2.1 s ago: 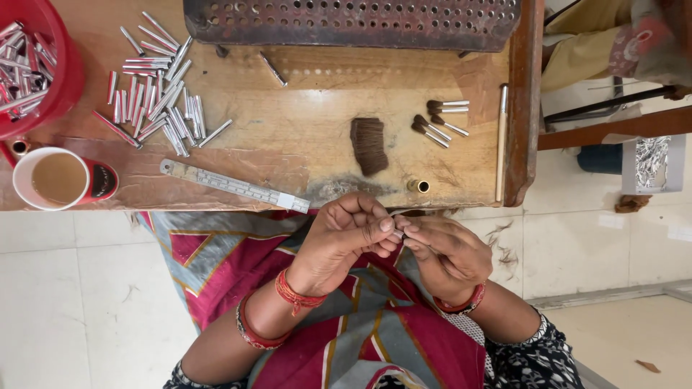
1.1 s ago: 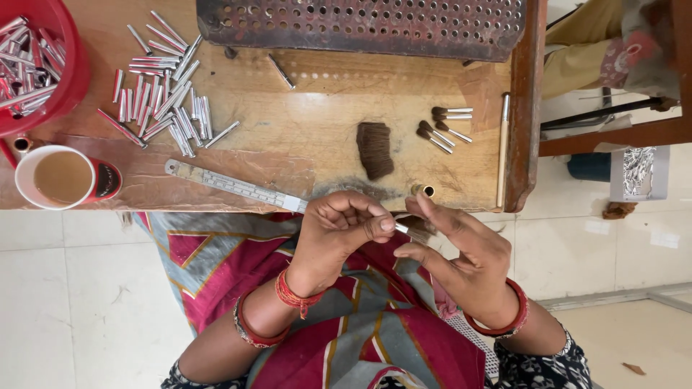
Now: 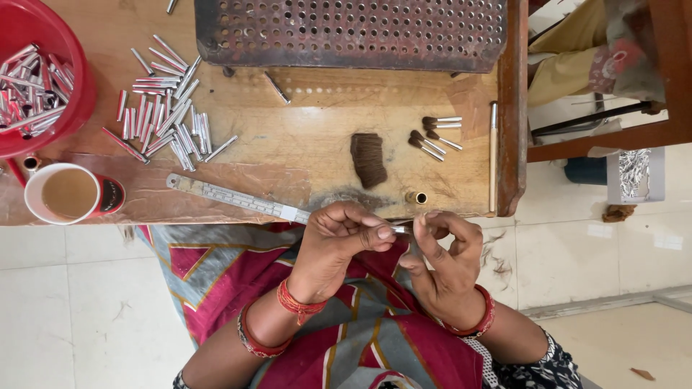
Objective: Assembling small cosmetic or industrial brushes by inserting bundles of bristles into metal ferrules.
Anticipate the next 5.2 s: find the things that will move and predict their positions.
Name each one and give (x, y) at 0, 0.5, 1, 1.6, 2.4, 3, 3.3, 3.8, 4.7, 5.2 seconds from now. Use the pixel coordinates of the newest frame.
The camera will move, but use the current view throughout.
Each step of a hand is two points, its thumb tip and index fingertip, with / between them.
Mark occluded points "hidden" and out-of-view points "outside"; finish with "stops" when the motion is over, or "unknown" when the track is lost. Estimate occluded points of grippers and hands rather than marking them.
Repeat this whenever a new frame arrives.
silver ferrule with brown bristles: (398, 229) (389, 224) (363, 201) (359, 192) (369, 183) (393, 218) (396, 221) (397, 221) (335, 220) (322, 217)
wooden stick with metal tip: (493, 157) (493, 157) (488, 152) (416, 224) (474, 175) (495, 145) stops
left hand: (378, 230)/(374, 221) (383, 232)/(382, 218) (361, 205)/(364, 197) (356, 197)/(357, 186) (367, 199)/(367, 183) (393, 230)/(393, 220) (396, 234)/(392, 222) (394, 239)/(393, 224) (284, 227)/(281, 209) (276, 234)/(283, 208)
right hand: (397, 255)/(410, 220) (409, 229)/(414, 213) (490, 163)/(506, 130) (418, 233)/(408, 214) (479, 199)/(472, 167) (405, 222)/(404, 212) (406, 218)/(409, 214) (404, 220)/(409, 218) (351, 228)/(344, 216) (337, 227)/(328, 218)

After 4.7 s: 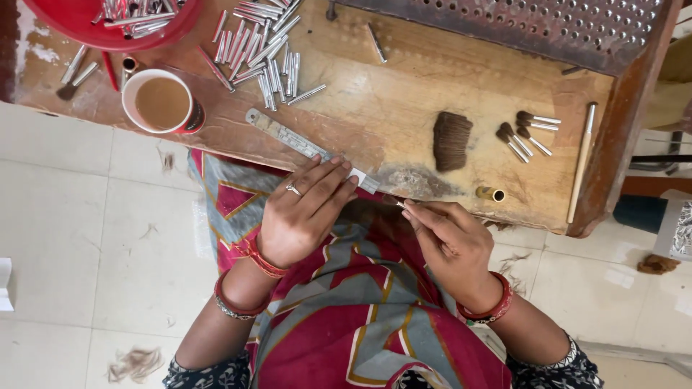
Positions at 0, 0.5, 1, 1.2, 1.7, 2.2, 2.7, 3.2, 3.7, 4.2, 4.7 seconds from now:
silver ferrule with brown bristles: (398, 203) (384, 197) (383, 203) (397, 217) (433, 226) (544, 145) stops
small tuft of brown bristles: hidden hidden hidden hidden hidden hidden hidden hidden hidden (447, 203) (445, 220)
left hand: (349, 198)/(354, 179) (339, 203)/(354, 178) (364, 210)/(360, 188) (393, 231)/(387, 212) (435, 244)/(434, 230) (457, 153)/(468, 118) (458, 178)/(468, 155) (453, 185)/(480, 137) (454, 191)/(468, 140) (458, 178)/(467, 130) (440, 230)/(439, 211)
right hand: (413, 216)/(411, 202) (397, 212)/(393, 200) (396, 218)/(396, 205) (407, 235)/(410, 223) (451, 233)/(454, 227) (513, 200)/(535, 173) (463, 217)/(467, 198) (464, 212)/(466, 201) (467, 217)/(465, 205) (461, 218)/(458, 204) (456, 235)/(458, 224)

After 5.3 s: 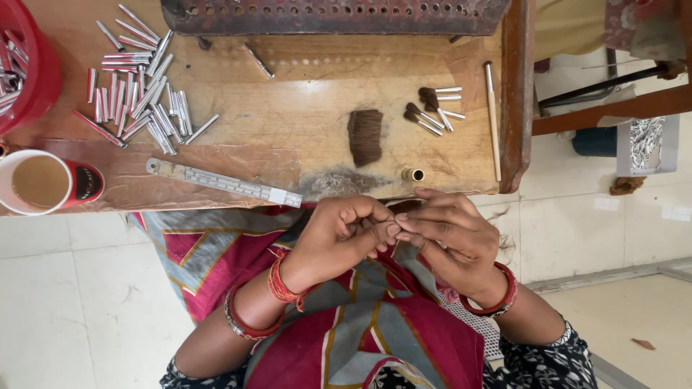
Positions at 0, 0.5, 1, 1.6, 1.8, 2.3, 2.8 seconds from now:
small brass cylindrical mould: (413, 174) (422, 181) (424, 186) (419, 194) (420, 186) stops
small tuft of brown bristles: (395, 219) (431, 185) (424, 185) (420, 194) (421, 187) stops
left hand: (394, 228)/(395, 231) (412, 195)/(411, 172) (407, 197)/(418, 179) (406, 203)/(414, 160) (406, 203)/(409, 165) (415, 197)/(407, 178) (407, 197)/(408, 179)
right hand: (408, 236)/(404, 221) (442, 190)/(442, 183) (432, 199)/(433, 182) (420, 205)/(429, 176) (420, 196)/(427, 178) (421, 198)/(423, 175) (420, 195)/(421, 169)

